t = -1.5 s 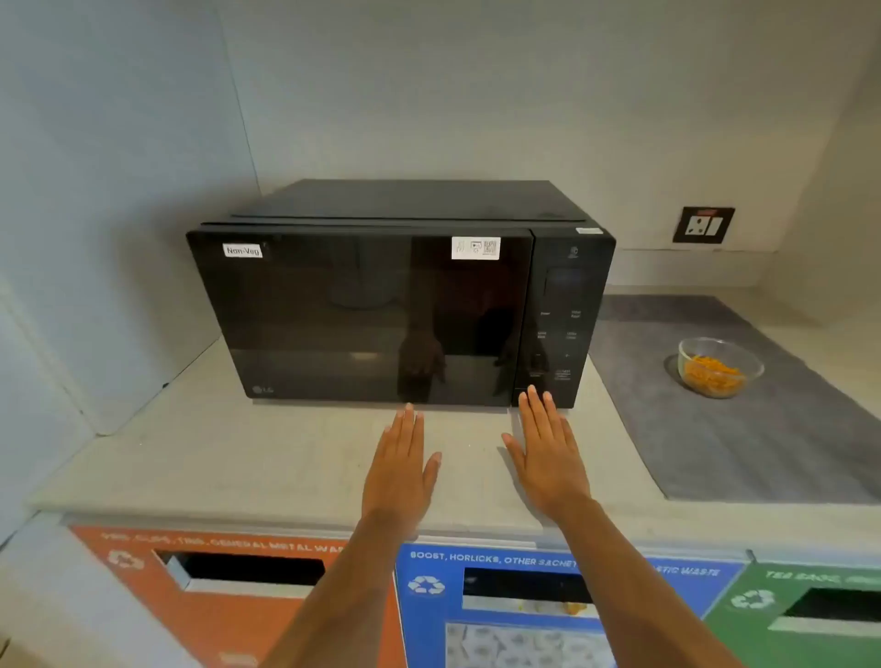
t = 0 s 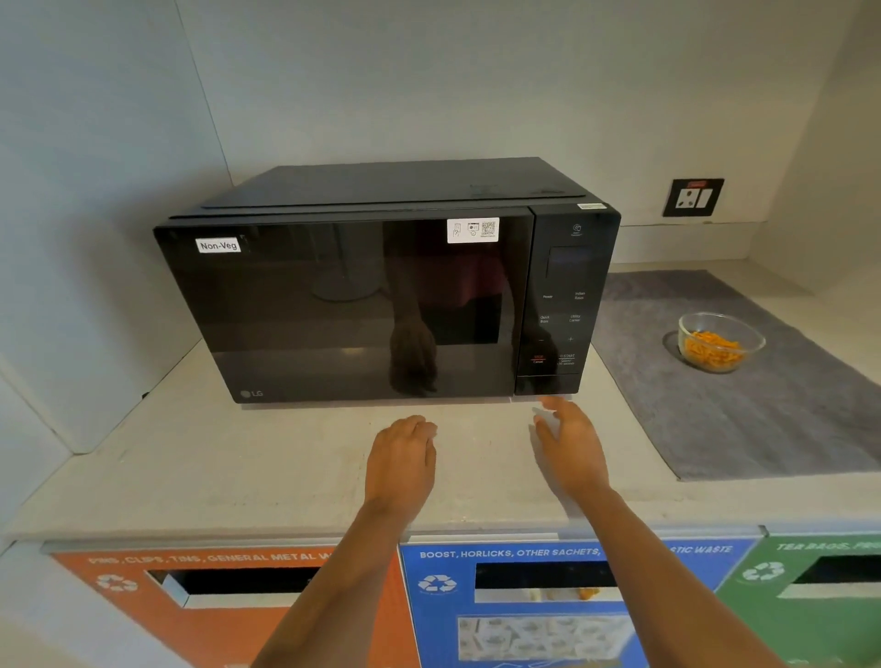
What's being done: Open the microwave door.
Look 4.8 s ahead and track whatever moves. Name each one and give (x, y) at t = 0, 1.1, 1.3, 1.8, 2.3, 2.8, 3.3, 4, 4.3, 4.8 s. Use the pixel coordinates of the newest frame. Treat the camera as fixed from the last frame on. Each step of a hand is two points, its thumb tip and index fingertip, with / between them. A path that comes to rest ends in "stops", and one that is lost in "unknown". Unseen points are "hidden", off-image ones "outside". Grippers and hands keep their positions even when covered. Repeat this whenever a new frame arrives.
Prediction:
black microwave door: (355, 311) (354, 312) (351, 310) (349, 311) (356, 312) (357, 343) (304, 405) (114, 515) (61, 509) (24, 501)
left hand: (437, 441)/(429, 416) (456, 237)/(442, 209) (456, 237)/(440, 210) (457, 236)/(440, 210) (459, 239)/(442, 215) (443, 234)/(433, 248) (340, 263)/(380, 283) (97, 363)/(123, 297) (13, 350)/(55, 287) (45, 317)/(44, 291)
right hand: (538, 420)/(548, 400) (524, 383)/(565, 357) (525, 381)/(563, 357) (523, 380)/(561, 360) (523, 390)/(571, 363) (537, 429)/(561, 400) (537, 447)/(549, 418) stops

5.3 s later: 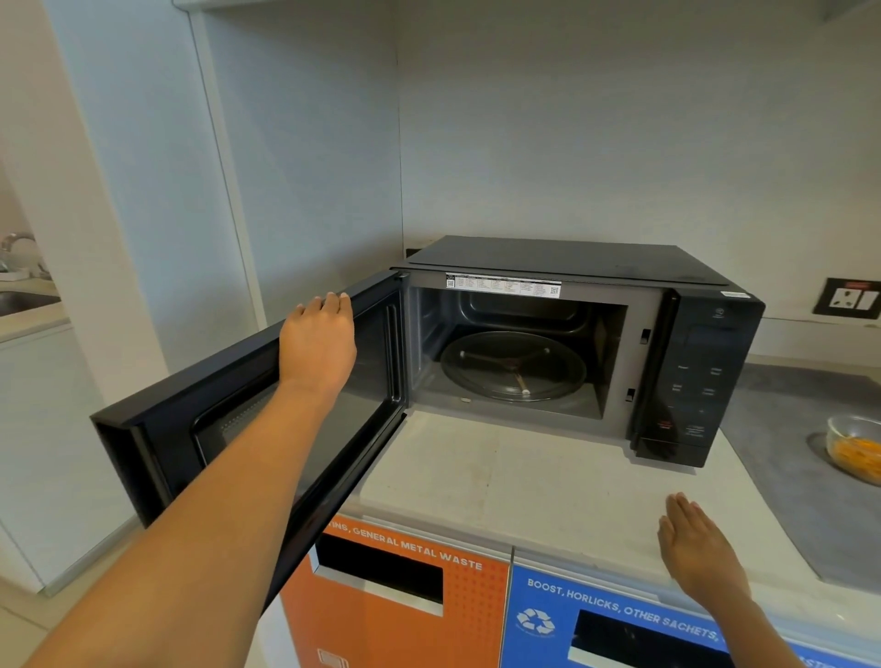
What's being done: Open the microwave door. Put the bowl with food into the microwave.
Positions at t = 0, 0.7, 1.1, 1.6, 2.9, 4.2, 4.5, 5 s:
black microwave door: (286, 427) (266, 432) (295, 417) stops
glass bowl of orange food: (859, 450) (859, 450) (859, 450) (859, 450) outside (548, 372) (520, 373) (520, 327)
left hand: (326, 323)/(331, 295) (371, 315)/(360, 312) (502, 350)/(497, 352) (788, 424)/(788, 443) (843, 409)/(849, 427) (520, 345)/(526, 348) (494, 348)/(502, 352) (495, 309)/(504, 315)
right hand: (660, 519)/(672, 494) (660, 517)/(673, 493) (709, 504)/(708, 488) outside (863, 468)/outside (529, 394)/(571, 353) (503, 384)/(537, 355) (512, 335)/(527, 311)

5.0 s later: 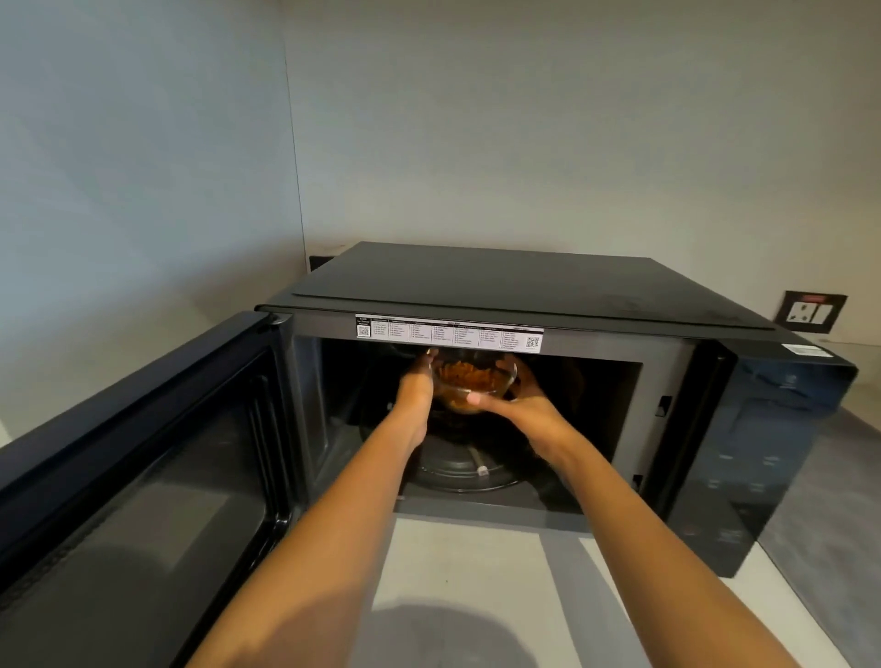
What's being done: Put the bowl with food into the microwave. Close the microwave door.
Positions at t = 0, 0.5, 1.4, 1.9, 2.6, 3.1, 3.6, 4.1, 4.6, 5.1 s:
black microwave door: (145, 516) (145, 516) (145, 516) (145, 516) (145, 516) (145, 516) (145, 516) (145, 516) (145, 516) (105, 527)
glass bowl of orange food: (472, 379) (462, 382) (463, 391) stops
left hand: (435, 352)/(447, 357) (429, 360)/(437, 369) (429, 373)/(438, 376) (430, 374)/(433, 377) (427, 376)/(444, 378) (431, 377)/(441, 376) (427, 382)/(433, 383) (422, 401)/(434, 394) (313, 392)/(332, 374) (175, 409)/(132, 397)
right hand: (464, 402)/(482, 360) (462, 404)/(472, 368) (463, 412)/(476, 381) (460, 412)/(474, 378) (461, 415)/(475, 379) (461, 416)/(474, 383) (468, 421)/(485, 380) (492, 438)/(509, 402) (594, 566)/(587, 535) (646, 662)/(652, 607)

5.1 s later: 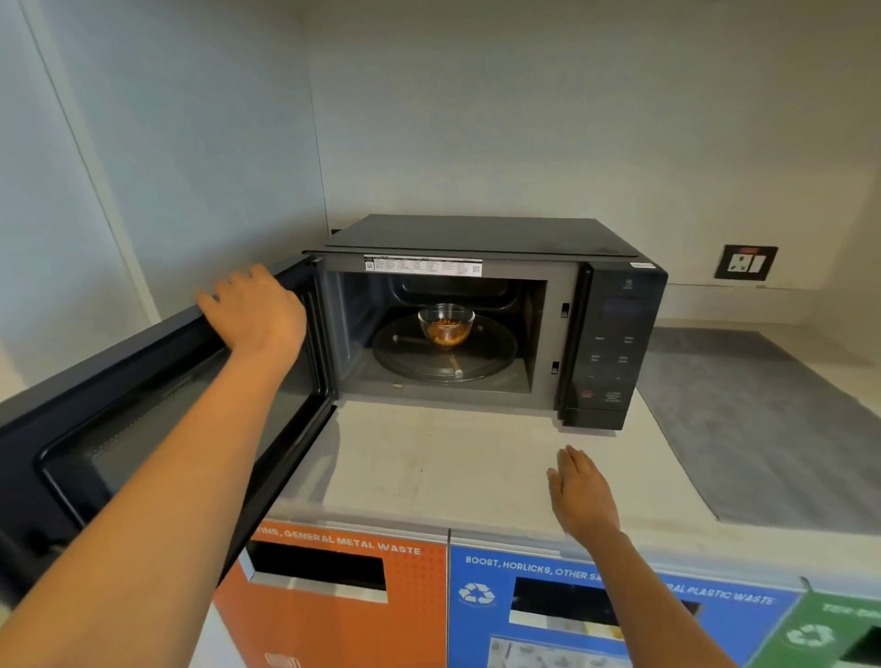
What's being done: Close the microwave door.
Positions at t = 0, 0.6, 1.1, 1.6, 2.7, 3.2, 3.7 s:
black microwave door: (200, 420) (225, 436) (381, 409) (428, 362) (430, 344) (432, 338) (437, 335)
left hand: (271, 292)/(248, 289) (281, 308)/(264, 303) (368, 281)/(357, 293) (448, 267)/(413, 270) (505, 283)/(498, 257) stops
right hand: (550, 468)/(563, 445) (549, 472)/(561, 446) (546, 467)/(559, 444) (552, 456)/(561, 430) (554, 448)/(572, 427) (552, 447)/(571, 427) (558, 453)/(571, 433)

